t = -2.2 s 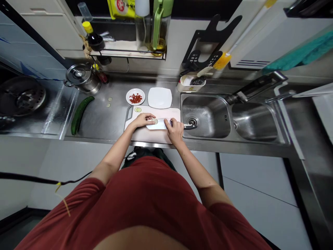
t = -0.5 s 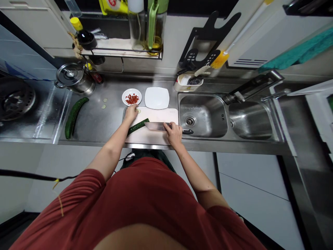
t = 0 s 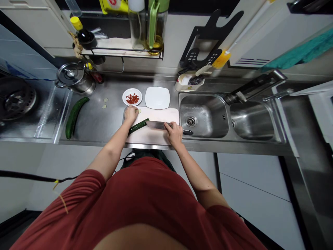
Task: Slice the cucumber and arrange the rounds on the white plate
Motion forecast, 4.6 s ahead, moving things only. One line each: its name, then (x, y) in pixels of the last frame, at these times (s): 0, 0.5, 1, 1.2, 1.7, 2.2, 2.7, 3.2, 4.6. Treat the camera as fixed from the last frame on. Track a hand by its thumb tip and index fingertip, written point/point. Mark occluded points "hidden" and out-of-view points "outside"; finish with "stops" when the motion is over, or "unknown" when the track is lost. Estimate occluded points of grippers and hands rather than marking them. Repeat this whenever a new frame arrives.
kitchen knife with black handle: (160, 125) (161, 126) (165, 122) (166, 120) (156, 118) (152, 121) (151, 122) (153, 127) (152, 124)
cucumber with a cut end: (137, 127) (137, 127) (137, 127) (137, 127) (127, 134) stops
left hand: (138, 111)/(138, 110) (138, 111)/(139, 110) (131, 108)/(132, 105) (128, 109)/(128, 107) (145, 121)/(146, 119) (147, 123)/(149, 121) stops
right hand: (168, 129)/(165, 123) (169, 130)/(165, 124) (169, 128)/(168, 124) (168, 127)/(166, 126) (159, 126)/(158, 126) (155, 128)/(155, 127) (155, 129)/(154, 128) (158, 136)/(156, 133) (157, 132)/(155, 130)

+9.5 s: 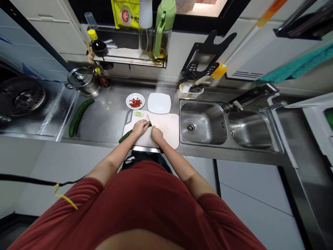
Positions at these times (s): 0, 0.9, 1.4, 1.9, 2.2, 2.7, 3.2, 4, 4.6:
kitchen knife with black handle: (150, 124) (152, 126) (150, 124) (152, 126) (153, 129) (150, 123) (151, 125) (155, 132) (160, 131)
right hand: (155, 132)/(153, 130) (156, 135)/(154, 133) (155, 133)/(153, 131) (156, 135)/(154, 133) (157, 137)/(155, 135) (154, 132)/(153, 130) (155, 135)/(154, 132) (158, 142)/(157, 139) (163, 140)/(163, 137)

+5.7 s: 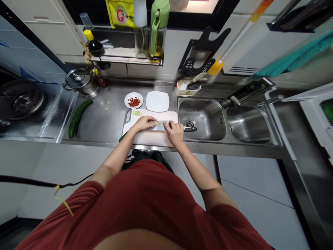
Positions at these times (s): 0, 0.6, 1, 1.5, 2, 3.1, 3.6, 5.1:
kitchen knife with black handle: (161, 126) (162, 126) (164, 129) (165, 129) (164, 129) (165, 120) (155, 122) (153, 128)
thin cucumber slice: (157, 124) (156, 124) (146, 115) (143, 113) stops
left hand: (157, 125)/(157, 122) (155, 123)/(156, 122) (145, 116)/(146, 115) (141, 113)/(142, 112) (143, 115)/(142, 114) (146, 123)/(147, 122) (148, 124)/(149, 123) (148, 124)/(149, 123)
right hand: (168, 128)/(164, 123) (169, 130)/(164, 124) (173, 131)/(169, 125) (174, 133)/(170, 127) (173, 133)/(169, 126) (166, 125)/(165, 128) (157, 129)/(157, 129) (157, 137)/(155, 134)

